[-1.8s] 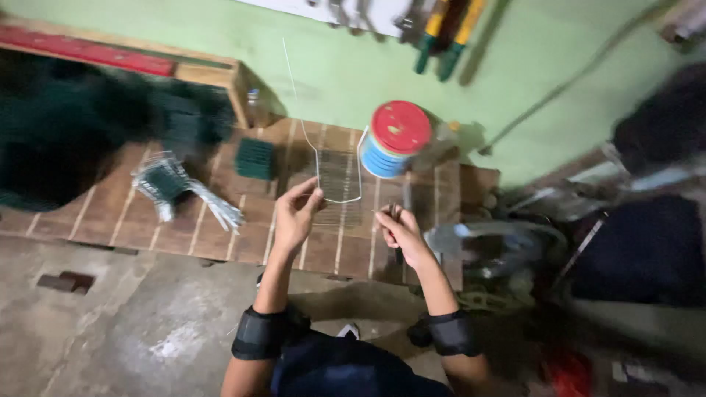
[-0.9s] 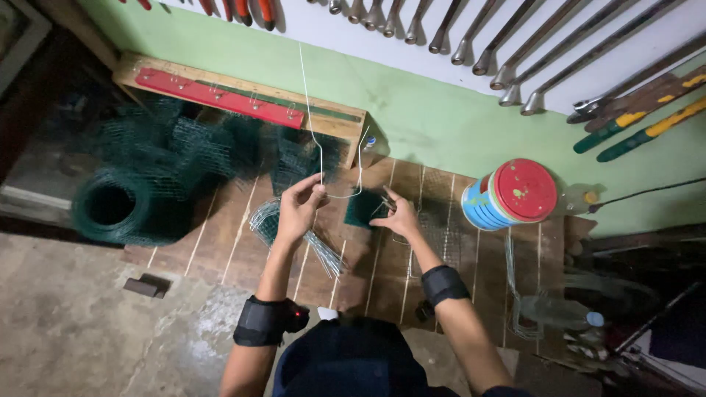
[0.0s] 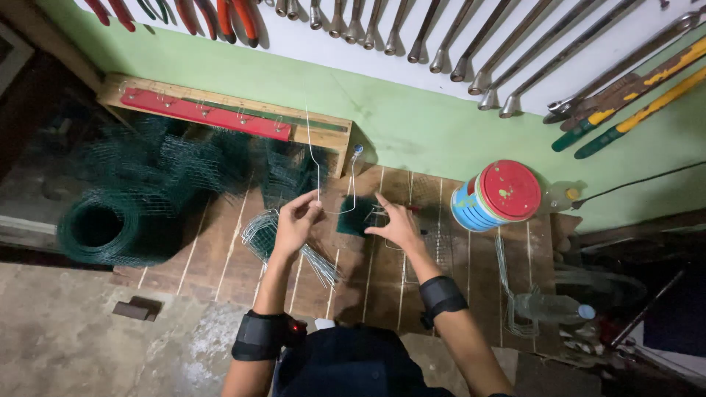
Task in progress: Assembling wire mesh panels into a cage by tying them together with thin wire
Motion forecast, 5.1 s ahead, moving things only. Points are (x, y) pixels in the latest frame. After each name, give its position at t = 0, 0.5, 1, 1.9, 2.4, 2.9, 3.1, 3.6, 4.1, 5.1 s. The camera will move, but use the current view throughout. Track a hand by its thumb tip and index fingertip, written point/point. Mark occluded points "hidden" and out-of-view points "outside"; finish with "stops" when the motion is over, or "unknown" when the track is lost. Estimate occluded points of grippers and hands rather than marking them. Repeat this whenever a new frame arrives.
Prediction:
bent silver wire frame: (319, 181) (301, 169) (314, 160) (354, 191) (361, 201) (353, 209) (354, 203) (354, 199) (352, 205) (357, 189)
red and black handled pliers: (395, 212) (380, 209) (391, 208) (411, 222) (400, 211) (401, 209) (403, 208) stops
small green wire mesh square: (356, 215) (374, 204) (394, 190) (388, 225) (368, 213) (361, 216) (363, 212) (364, 197) (362, 200) (366, 190)
left hand: (319, 204)/(320, 192) (301, 193)/(303, 181) (309, 174)/(314, 160) (338, 197)/(342, 190) (345, 204)/(352, 196) (330, 219)/(339, 189) (334, 217)/(349, 206) (340, 217)/(349, 191) (335, 215)/(342, 184) (359, 204)/(327, 166)
right hand: (366, 232)/(376, 190) (369, 208)/(387, 170) (387, 194)/(394, 190) (395, 228)/(403, 212) (386, 214)/(389, 185) (373, 206)/(392, 180) (373, 200)/(401, 183) (385, 201)/(401, 185) (383, 202)/(398, 187) (391, 194)/(416, 174)

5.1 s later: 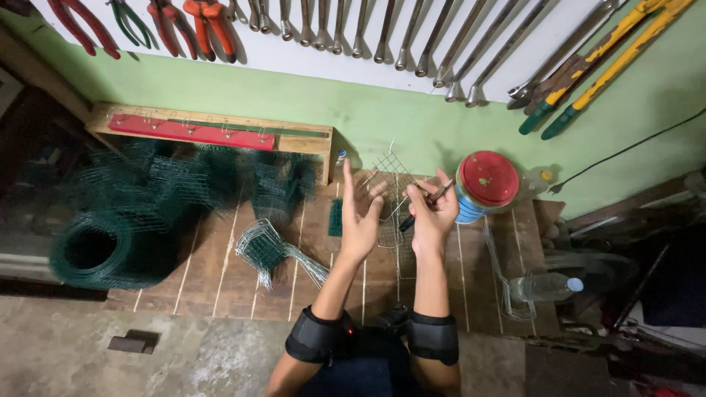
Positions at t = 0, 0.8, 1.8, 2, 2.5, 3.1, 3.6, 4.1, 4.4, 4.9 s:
bent silver wire frame: (377, 184) (381, 183) (383, 194) (384, 199) (393, 203) (402, 196) (404, 191) (398, 189) (390, 184) (387, 180)
red and black handled pliers: (428, 202) (423, 208) (416, 215) (420, 219) (440, 199) (454, 210) (456, 223) (451, 216) (433, 221) (423, 215)
small green wire mesh square: (387, 185) (389, 187) (387, 198) (388, 204) (401, 213) (406, 207) (409, 201) (402, 197) (392, 190) (387, 188)
left hand: (380, 199)/(347, 161) (394, 208)/(385, 178) (387, 219)/(382, 183) (384, 223)/(385, 188) (388, 229)/(397, 197) (401, 229)/(403, 192) (406, 224)/(408, 192) (400, 221)/(400, 189) (391, 214)/(388, 182) (389, 213)/(387, 182)
right hand: (411, 188)/(436, 168) (425, 185)/(441, 164) (418, 200)/(425, 188) (420, 208)/(425, 197) (425, 217)/(426, 211) (438, 206)/(455, 194) (443, 213)/(461, 186) (431, 205)/(449, 197) (439, 196)/(436, 179) (420, 199)/(409, 190)

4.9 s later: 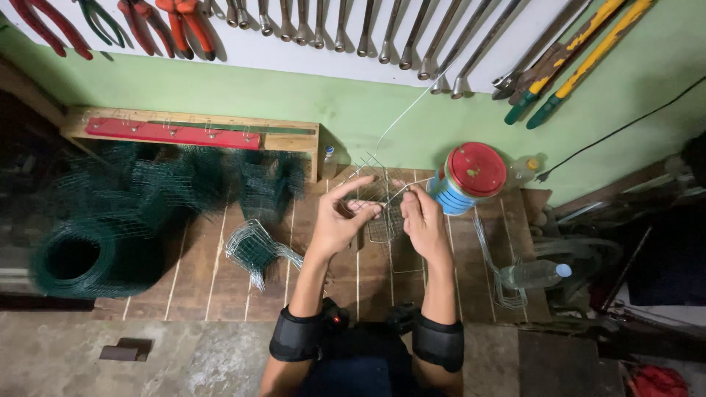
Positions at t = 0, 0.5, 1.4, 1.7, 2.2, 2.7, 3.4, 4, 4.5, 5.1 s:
bent silver wire frame: (373, 176) (362, 173) (357, 170) (360, 170) (362, 171) (369, 193) (366, 177) (369, 180) (365, 178) (369, 189)
red and black handled pliers: (410, 210) (400, 202) (397, 202) (397, 194) (397, 193) (402, 203) (401, 191) (397, 193) (403, 199) (405, 216)
small green wire mesh square: (373, 184) (362, 180) (356, 178) (360, 179) (362, 180) (370, 196) (368, 193) (368, 194) (366, 185) (369, 199)
left hand: (376, 209)/(373, 179) (365, 207)/(361, 178) (358, 202)/(353, 174) (362, 205)/(358, 175) (364, 205)/(360, 176) (356, 214)/(365, 183) (358, 201)/(366, 190) (361, 204)/(371, 188) (364, 211)/(359, 178) (365, 222)/(363, 182)
right hand: (407, 194)/(396, 185) (402, 195)/(394, 192) (398, 194)/(391, 192) (396, 193)/(396, 191) (397, 193)/(399, 195) (393, 202)/(398, 193) (402, 192)/(399, 196) (401, 193)/(400, 193) (401, 199)/(398, 201) (410, 206)/(395, 204)

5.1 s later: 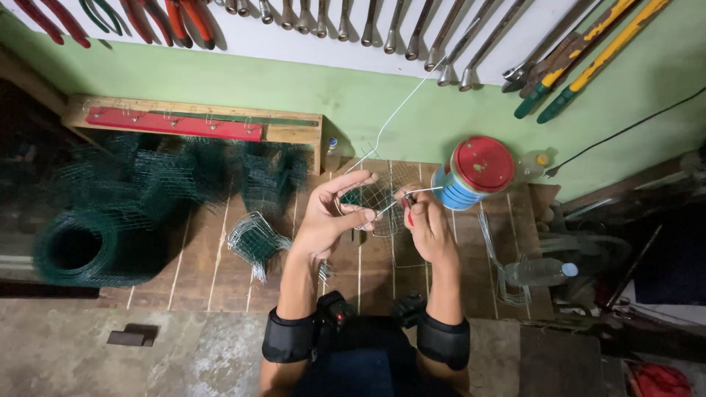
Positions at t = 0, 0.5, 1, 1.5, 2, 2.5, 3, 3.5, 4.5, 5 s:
bent silver wire frame: (373, 182) (378, 187) (387, 192) (401, 180) (420, 174) (431, 189) (434, 191) (430, 187) (421, 194) (423, 195)
red and black handled pliers: (409, 210) (412, 208) (420, 206) (460, 205) (488, 190) (492, 189) (491, 193) (491, 188) (493, 185) (496, 185)
small green wire mesh square: (373, 192) (378, 195) (389, 202) (402, 188) (430, 192) (442, 190) (448, 182) (448, 178) (450, 184) (451, 185)
left hand: (368, 216)/(367, 174) (368, 222)/(374, 180) (377, 221)/(386, 185) (400, 214)/(396, 174) (405, 184)/(411, 172) (420, 188)/(414, 181) (436, 213)/(431, 185) (438, 210)/(434, 184) (444, 205)/(439, 196) (444, 206)/(441, 206)
right hand: (415, 200)/(399, 197) (414, 207)/(405, 206) (419, 203)/(412, 205) (442, 197)/(441, 191) (468, 184)/(462, 188) (486, 181)/(475, 179) (482, 182)/(479, 186) (469, 181)/(471, 174) (478, 173)/(471, 170) (479, 173)/(469, 170)

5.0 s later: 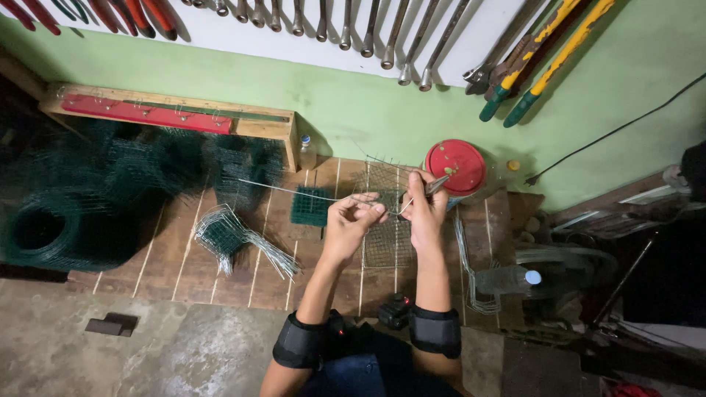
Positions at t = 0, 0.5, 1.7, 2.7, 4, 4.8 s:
bent silver wire frame: (360, 195) (359, 194) (340, 185) (309, 179) (284, 174) (278, 171)
red and black handled pliers: (431, 189) (430, 187) (392, 206) (358, 200) (329, 202) (315, 203)
small green wire mesh square: (387, 186) (386, 185) (352, 169) (326, 163) (300, 166) (293, 156)
left hand: (380, 208)/(378, 208) (376, 207)/(370, 209) (353, 194)/(347, 180) (324, 190)/(323, 183) (301, 184)/(297, 177) (292, 181)/(285, 171)
right hand: (413, 175)/(407, 173) (411, 176)/(405, 174) (368, 203)/(371, 193) (336, 199)/(338, 190) (316, 185)/(314, 191) (319, 186)/(313, 178)

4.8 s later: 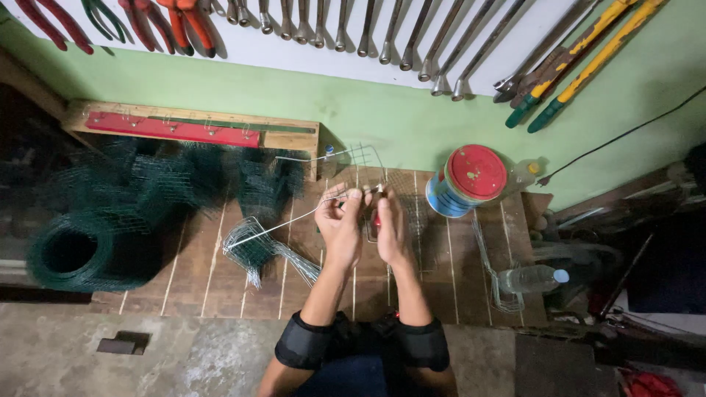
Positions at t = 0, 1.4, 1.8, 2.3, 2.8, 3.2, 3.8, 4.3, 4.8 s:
bent silver wire frame: (342, 185) (347, 183) (352, 186) (354, 193) (355, 196) (344, 194) (341, 209) stops
red and black handled pliers: (377, 216) (380, 206) (390, 206) (408, 202) (408, 204) (380, 212) (375, 237) stops
small green wire mesh square: (356, 171) (360, 168) (363, 171) (375, 178) (375, 185) (359, 186) (362, 198) stops
left hand: (357, 195)/(347, 185) (362, 194)/(352, 184) (367, 195)/(360, 185) (369, 201)/(364, 189) (365, 205)/(363, 194) (363, 200)/(360, 194) (355, 203)/(355, 198) (352, 204)/(351, 199) (351, 206)/(350, 202)
right hand: (383, 199)/(372, 191) (378, 198)/(375, 198) (386, 202)/(390, 201) (380, 206)/(394, 198) (378, 217)/(394, 201) (384, 207)/(378, 204) (375, 209)/(369, 224) (373, 210)/(361, 216) (374, 208)/(365, 223)

